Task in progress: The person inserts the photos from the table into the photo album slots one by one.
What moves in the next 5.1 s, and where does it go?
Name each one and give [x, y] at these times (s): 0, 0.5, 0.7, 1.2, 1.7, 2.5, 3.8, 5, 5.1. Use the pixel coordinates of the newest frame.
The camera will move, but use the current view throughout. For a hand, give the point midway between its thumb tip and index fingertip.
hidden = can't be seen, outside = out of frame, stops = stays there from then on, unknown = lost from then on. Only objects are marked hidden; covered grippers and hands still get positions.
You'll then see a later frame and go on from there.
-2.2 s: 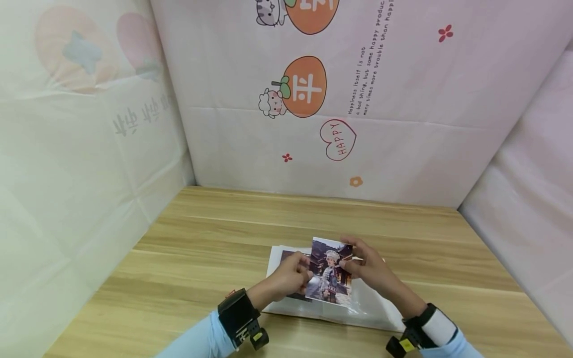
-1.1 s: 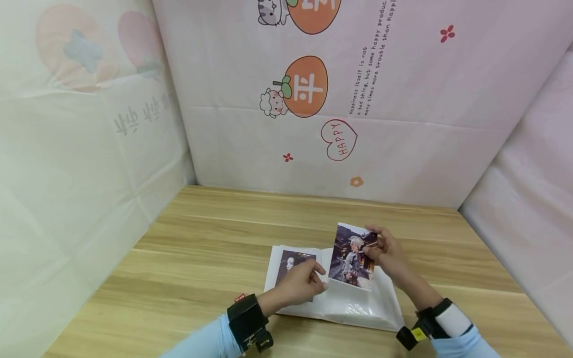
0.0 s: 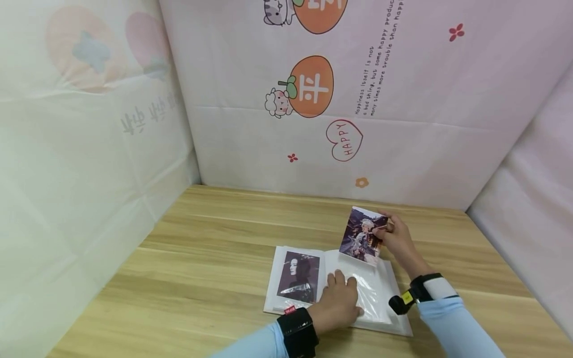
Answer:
photo of a white-haired character: [364, 237] [358, 225] [357, 221] [353, 224] [355, 230] [352, 244] [352, 257] [350, 273] [350, 274]
right hand: [383, 221] [381, 218] [381, 216] [376, 215] [373, 217] [366, 228] [362, 238] [360, 252] [359, 253]

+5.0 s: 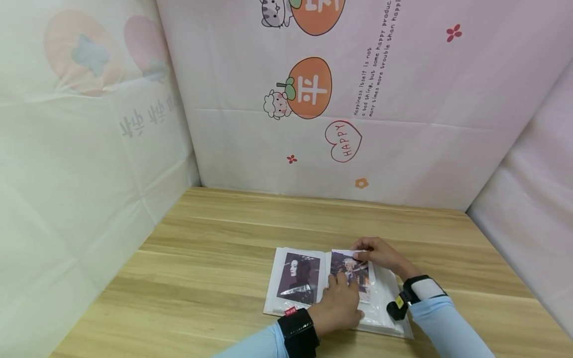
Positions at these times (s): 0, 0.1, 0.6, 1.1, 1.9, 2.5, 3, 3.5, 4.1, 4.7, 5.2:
left hand: [364, 299] [364, 299] [365, 300] [364, 300] [364, 300] [362, 295] [326, 264] [299, 249] [296, 252] [295, 248] [286, 252]
right hand: [360, 253] [359, 254] [358, 257] [360, 254] [374, 271] unknown

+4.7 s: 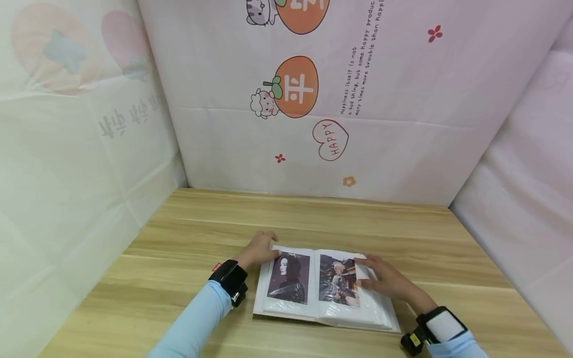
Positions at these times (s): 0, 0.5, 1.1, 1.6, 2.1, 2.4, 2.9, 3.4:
left hand: [284, 247] [275, 252] [273, 272] [269, 263] [267, 257] [276, 248] [294, 247] unknown

